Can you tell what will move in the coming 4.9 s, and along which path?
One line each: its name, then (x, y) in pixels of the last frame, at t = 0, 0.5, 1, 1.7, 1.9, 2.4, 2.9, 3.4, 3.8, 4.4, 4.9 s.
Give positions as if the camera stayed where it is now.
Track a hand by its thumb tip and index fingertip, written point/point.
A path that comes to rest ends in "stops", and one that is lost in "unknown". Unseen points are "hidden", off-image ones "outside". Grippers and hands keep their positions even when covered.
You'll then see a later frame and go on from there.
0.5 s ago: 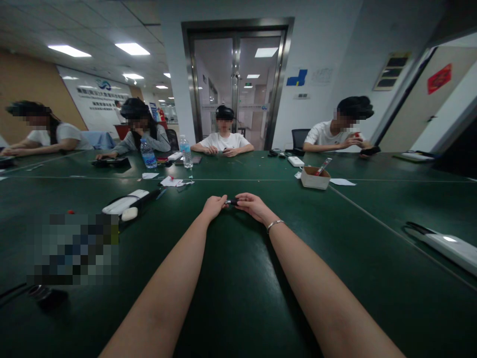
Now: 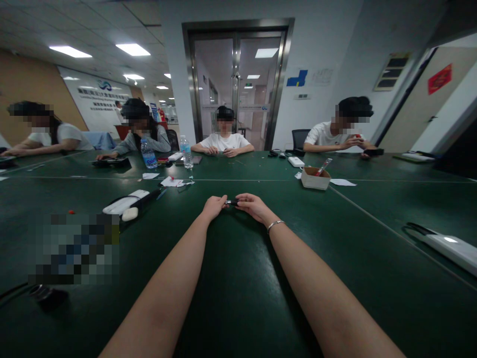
left hand: (227, 195)/(227, 207) (227, 195)/(227, 207) (228, 196)/(226, 208) (231, 200)/(229, 203) (231, 202)/(230, 200) (231, 199)/(230, 197) stops

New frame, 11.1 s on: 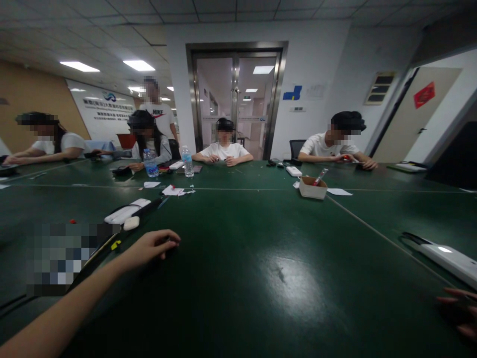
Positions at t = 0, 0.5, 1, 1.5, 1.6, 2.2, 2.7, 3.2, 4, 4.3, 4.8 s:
left hand: (176, 243)/(180, 241) (234, 204)/(236, 205) (236, 208)/(235, 207) (229, 201)/(227, 200) (231, 202)/(229, 201) (232, 203)/(230, 204) (230, 202)/(227, 207) (230, 201)/(226, 209) (231, 202)/(228, 207) (232, 204)/(231, 204) (232, 207)/(233, 203)

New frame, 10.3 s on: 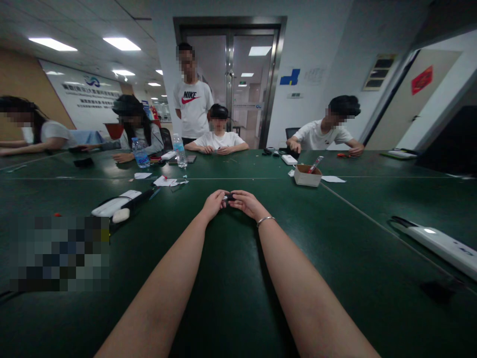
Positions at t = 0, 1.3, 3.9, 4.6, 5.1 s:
black binder clip: (436, 291) (436, 291) (238, 199) (235, 200) (234, 201)
black binder clip: (230, 197) (230, 197) hidden (51, 298) (51, 298)

